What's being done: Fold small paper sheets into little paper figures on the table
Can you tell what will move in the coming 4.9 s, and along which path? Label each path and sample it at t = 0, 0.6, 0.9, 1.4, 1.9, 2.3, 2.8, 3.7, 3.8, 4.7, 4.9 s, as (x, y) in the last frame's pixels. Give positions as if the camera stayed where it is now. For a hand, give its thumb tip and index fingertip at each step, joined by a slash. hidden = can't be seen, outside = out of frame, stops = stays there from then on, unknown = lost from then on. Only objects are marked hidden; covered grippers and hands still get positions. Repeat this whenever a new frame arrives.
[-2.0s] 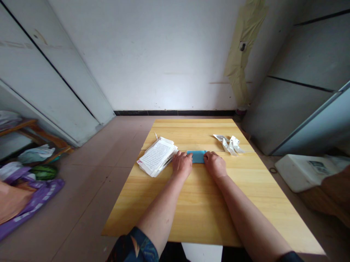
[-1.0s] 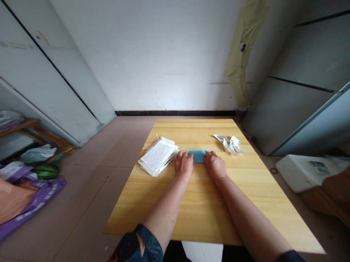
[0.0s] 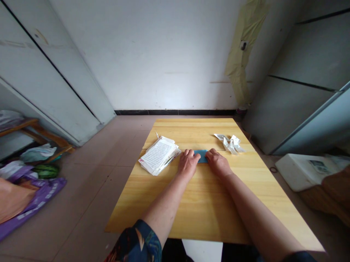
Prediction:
left hand: (196, 158)/(198, 159) (196, 168)/(201, 164) (197, 168)/(201, 165) (197, 167)/(198, 167) (196, 167)/(198, 164) (196, 168)/(197, 165) (196, 168)/(197, 164) (195, 169)/(195, 165) (195, 169)/(196, 165) (189, 166)/(190, 165) (189, 166)/(190, 165)
right hand: (207, 156)/(206, 158) (207, 158)/(206, 159) (210, 159)/(205, 157) (203, 166)/(200, 166) (203, 165)/(201, 166) (203, 165)/(201, 166) (203, 166)/(201, 167) (212, 163)/(211, 168) (212, 163)/(210, 167) (199, 168)/(195, 167) (202, 167)/(198, 166)

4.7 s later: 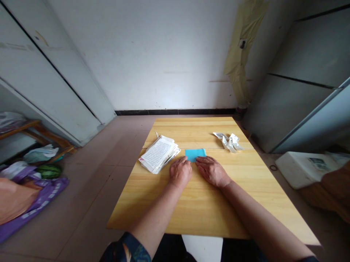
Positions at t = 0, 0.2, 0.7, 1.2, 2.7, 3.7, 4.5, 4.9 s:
left hand: (188, 164)/(190, 163) (188, 165)/(190, 164) (186, 165)/(188, 165) (191, 165)/(195, 156) (197, 172)/(197, 161) (197, 171)/(197, 162) (192, 163)/(194, 165) (192, 161)/(193, 150)
right hand: (198, 166)/(194, 165) (201, 166)/(197, 164) (205, 164)/(201, 164) (206, 163)/(203, 163) (204, 162)/(199, 162) (200, 168)/(198, 167) (205, 163)/(204, 163) (205, 160)/(205, 154)

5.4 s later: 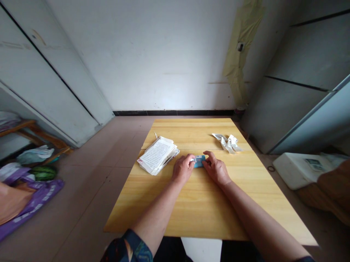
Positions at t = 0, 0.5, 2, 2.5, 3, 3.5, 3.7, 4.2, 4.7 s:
right hand: (205, 161)/(202, 154) (204, 162)/(202, 164) (204, 164)/(203, 162) (204, 162)/(202, 163) (203, 164)/(199, 161) (204, 163)/(198, 157) (207, 164)/(201, 156) (206, 166)/(202, 154) (204, 166)/(200, 164)

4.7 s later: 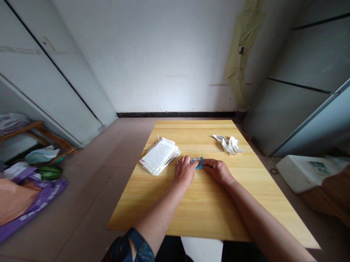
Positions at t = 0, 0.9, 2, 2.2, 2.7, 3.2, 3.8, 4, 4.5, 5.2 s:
left hand: (195, 164)/(199, 162) (194, 165)/(199, 162) (195, 171)/(199, 167) (195, 171)/(199, 167) (195, 178)/(198, 167) (194, 179)/(197, 168) (193, 177)/(196, 168) stops
right hand: (205, 167)/(201, 166) (204, 166)/(200, 166) (203, 170)/(197, 167) (201, 170)/(197, 169) (203, 172)/(198, 169) (206, 173)/(201, 170) (196, 174)/(192, 163) (197, 172)/(192, 164) (197, 171)/(192, 164) (200, 168)/(200, 159)

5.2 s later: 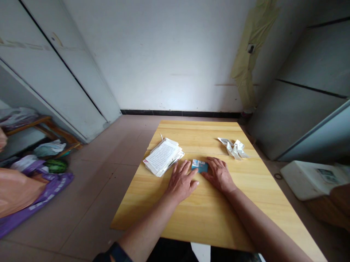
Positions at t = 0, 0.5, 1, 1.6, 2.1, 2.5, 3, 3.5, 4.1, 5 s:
left hand: (197, 182)/(198, 170) (195, 182)/(198, 174) (195, 182)/(198, 175) (189, 177)/(193, 173) (190, 177)/(193, 179) (189, 177)/(192, 179) (194, 178)/(190, 182) (192, 178)/(194, 178) (194, 179)/(192, 184) (192, 179)/(198, 175)
right hand: (203, 171)/(204, 162) (205, 169)/(206, 158) (207, 170)/(206, 163) (204, 177)/(202, 176) (202, 181)/(199, 176) (202, 178)/(199, 176) (203, 175)/(201, 175) (209, 173)/(205, 166) (205, 177)/(202, 174) (202, 171)/(202, 172)

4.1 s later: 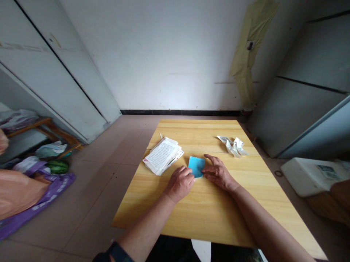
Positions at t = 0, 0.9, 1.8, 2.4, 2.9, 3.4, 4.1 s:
left hand: (194, 177)/(192, 182) (192, 177)/(197, 173) (192, 176)/(195, 175) (192, 176)/(195, 175) (192, 176)/(195, 175) (196, 178)/(198, 175) (198, 185)/(201, 183)
right hand: (205, 175)/(202, 172) (201, 169)/(201, 170) (201, 169)/(201, 170) (201, 170)/(201, 171) (202, 170)/(202, 170) (202, 170)/(198, 158) (202, 171)/(200, 157)

